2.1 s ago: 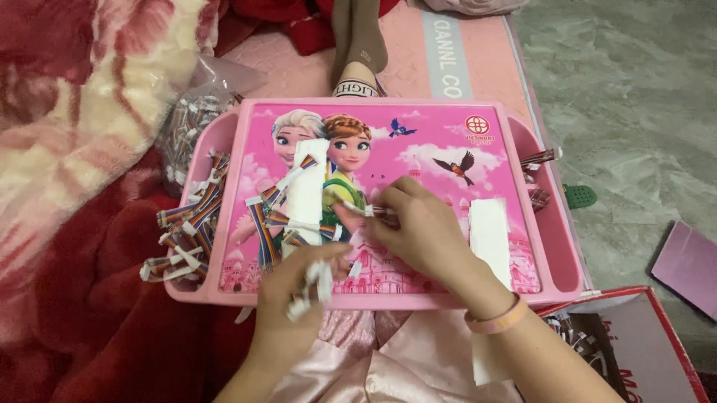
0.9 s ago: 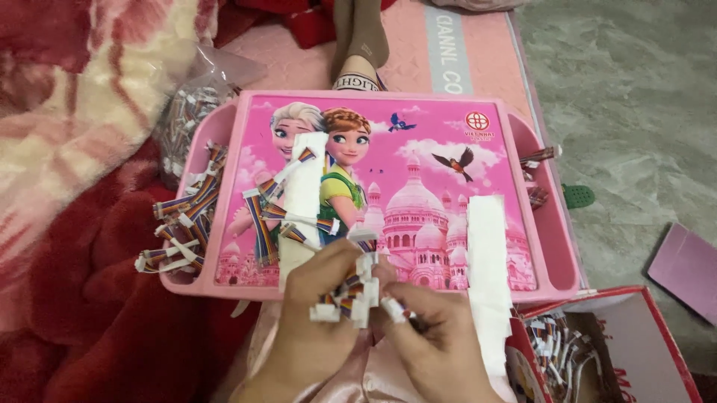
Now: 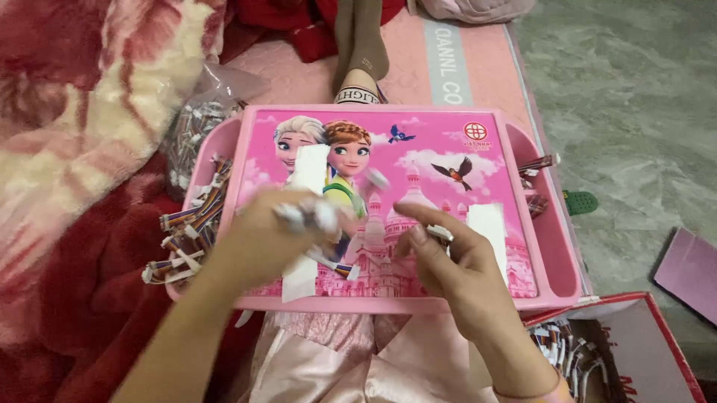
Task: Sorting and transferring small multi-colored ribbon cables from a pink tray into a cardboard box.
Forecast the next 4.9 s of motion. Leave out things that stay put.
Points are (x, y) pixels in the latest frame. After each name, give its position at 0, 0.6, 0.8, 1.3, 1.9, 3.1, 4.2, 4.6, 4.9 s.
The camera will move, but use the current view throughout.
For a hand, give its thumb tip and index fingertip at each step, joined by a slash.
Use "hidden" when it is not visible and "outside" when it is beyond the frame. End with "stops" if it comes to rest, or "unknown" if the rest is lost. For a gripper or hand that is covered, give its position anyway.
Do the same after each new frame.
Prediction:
bundle of ribbon cables: (308, 217) (364, 288) (356, 286) (264, 253) (311, 270) (359, 306) (264, 294) (324, 353) (349, 378)
rainbow ribbon cable: (438, 234) (456, 273) (457, 272) (407, 229) (374, 233) (466, 273) (420, 339) (402, 365) (417, 362)
rainbow ribbon cable: (334, 266) (334, 266) (334, 266) (334, 266) (334, 266) (334, 266) (331, 247) hidden hidden
rainbow ribbon cable: (297, 225) (297, 225) (297, 225) (297, 225) (338, 229) (391, 262) hidden hidden hidden
left hand: (327, 238)/(335, 220) (365, 302)/(398, 269) (382, 292)/(382, 269) (316, 242)/(308, 230) (301, 277)/(316, 218) (382, 310)/(384, 298) (296, 275)/(290, 253) (326, 320)/(347, 293) (338, 369)/(358, 346)
right hand: (415, 236)/(400, 213) (410, 254)/(403, 238) (407, 255)/(400, 243) (375, 235)/(369, 215) (356, 241)/(350, 253) (395, 269)/(394, 265) (356, 281)/(354, 259) (368, 329)/(362, 313) (398, 367)/(387, 363)

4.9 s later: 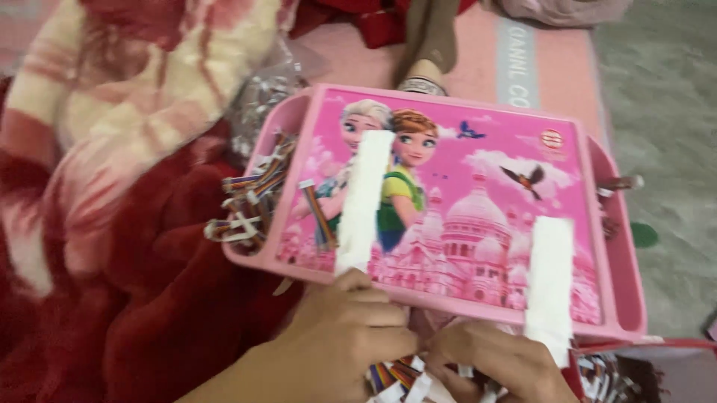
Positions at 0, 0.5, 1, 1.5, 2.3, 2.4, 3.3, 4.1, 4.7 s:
bundle of ribbon cables: (397, 378) (395, 362) (376, 338) (392, 330) (379, 299) (381, 301) (385, 281) (406, 284) (438, 244)
rainbow ribbon cable: (472, 376) (482, 375) (478, 318) (484, 309) (468, 327) (470, 325) (469, 349) (479, 325) hidden
left hand: (385, 367)/(409, 348) (399, 372)/(400, 363) (393, 355)/(396, 325) (417, 336)/(419, 341) (417, 304)/(423, 288) (419, 311)/(425, 290) (430, 293)/(431, 269) (436, 295)/(439, 289) (458, 247)/(457, 219)
right hand: (445, 376)/(437, 370) (440, 354)/(432, 339) (429, 330)/(437, 321) (434, 316)/(444, 302) (429, 331)/(421, 324) (436, 329)/(428, 324) (424, 357)/(416, 325) (522, 285)/(423, 274) (475, 283)/(485, 222)

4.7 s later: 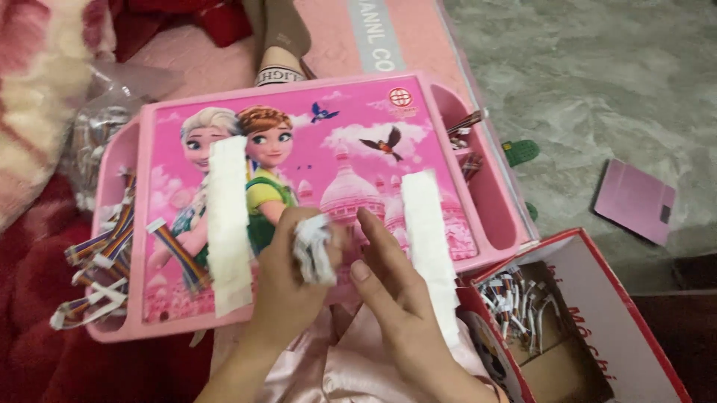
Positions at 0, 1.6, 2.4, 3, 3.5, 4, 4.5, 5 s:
handful of ribbon cables: (101, 263) (148, 226) (149, 228) (83, 224) (351, 196) (323, 181) stops
handful of ribbon cables: hidden hidden hidden (97, 278) (97, 278) (97, 278) (123, 223) (120, 213)
left hand: (336, 245)/(327, 219) (171, 271)/(140, 210) (172, 214)/(171, 175) (93, 205)/(86, 162) (348, 192)/(320, 131) (137, 270)/(128, 206) (172, 219)/(165, 187) (172, 193)/(170, 201)
right hand: (351, 279)/(356, 214) (564, 261)/(560, 239) (498, 231)/(504, 223) (487, 242)/(494, 218) (487, 248)/(495, 216) (408, 181)/(405, 142) (364, 223)/(355, 204) (329, 259)/(321, 236)

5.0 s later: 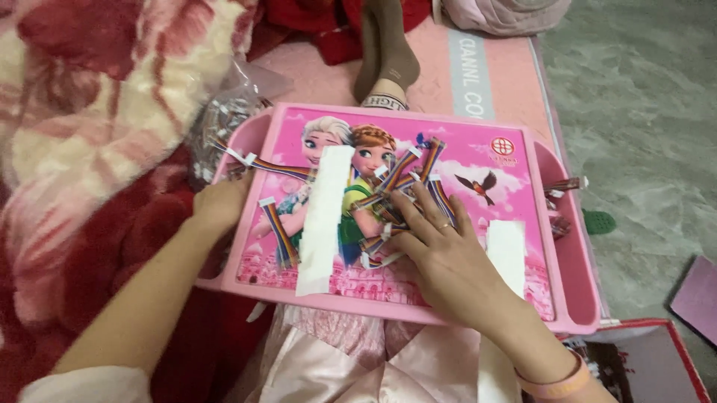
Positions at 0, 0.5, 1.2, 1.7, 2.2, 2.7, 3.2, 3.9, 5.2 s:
handful of ribbon cables: (230, 190) (208, 213) (422, 229) (420, 212) stops
rainbow ribbon cable: hidden (408, 229) (466, 249) (415, 266) (417, 285) (405, 298) (405, 301) (524, 338) hidden
left hand: (254, 179)/(247, 185) (220, 207)/(215, 173) (419, 240)/(412, 165) (408, 252)/(416, 232) (423, 282)/(432, 283) (422, 326)/(435, 335) (415, 323)/(424, 348) (409, 251)/(413, 249) (426, 211)/(420, 209)
right hand: (397, 270)/(393, 246) (424, 250)/(412, 241) (482, 268)/(469, 240) (425, 300)/(415, 284) (419, 328)/(402, 338) (420, 341)/(391, 294) (417, 349)/(399, 328) (526, 374)/(515, 366) (417, 226)/(406, 242)

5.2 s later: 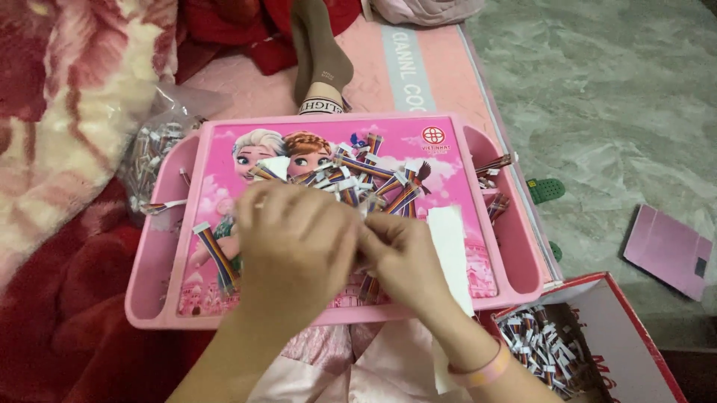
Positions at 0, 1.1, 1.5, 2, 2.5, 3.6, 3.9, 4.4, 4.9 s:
rainbow ribbon cable: (365, 229) (506, 216) (454, 237) (431, 254) (372, 290) (360, 239) (375, 242) (371, 199) (379, 223)
small white paper scrap: hidden (384, 262) (391, 266) (226, 159) (227, 178) stops
small bunch of ribbon cables: hidden hidden hidden hidden (320, 214) (340, 264) (313, 181) (322, 207) (341, 241)
left hand: (350, 214)/(343, 213) (232, 156)/(182, 134) (384, 281)/(379, 257) (230, 177)/(240, 165) (324, 209)/(323, 201) (347, 249)/(352, 266) (317, 190)/(317, 176) (335, 208)/(338, 222) (346, 262)/(358, 248)
right hand: (356, 228)/(348, 246) (507, 224)/(496, 198) (452, 248)/(445, 226) (431, 267)/(416, 262) (381, 311)/(364, 304) (367, 238)/(359, 218) (386, 228)/(376, 202) (376, 202)/(372, 170) (378, 227)/(385, 232)

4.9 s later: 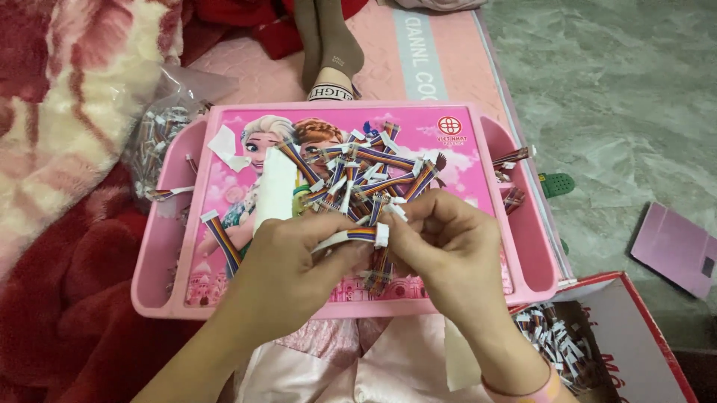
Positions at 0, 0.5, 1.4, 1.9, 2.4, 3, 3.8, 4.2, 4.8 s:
rainbow ribbon cable: (392, 218) (379, 258) hidden hidden hidden hidden hidden hidden hidden
small bunch of ribbon cables: (352, 236) (342, 266) (290, 264) (278, 249) (316, 274) (337, 307) (253, 270) (294, 282) (311, 287)
left hand: (357, 258)/(369, 244) (353, 279)/(364, 281) (330, 258)/(347, 242) (345, 255)/(345, 240) (354, 281)/(361, 262) (343, 302)/(343, 288) (317, 263)/(320, 253) (334, 297)/(343, 291) (343, 297)/(340, 289)
right hand: (391, 222)/(399, 227) (378, 261)/(379, 261) (346, 175)/(329, 164) (366, 222)/(359, 222) (369, 254)/(354, 243) (352, 208)/(338, 200) (368, 329)/(362, 267) (371, 271)/(352, 305) (366, 296)/(355, 309)

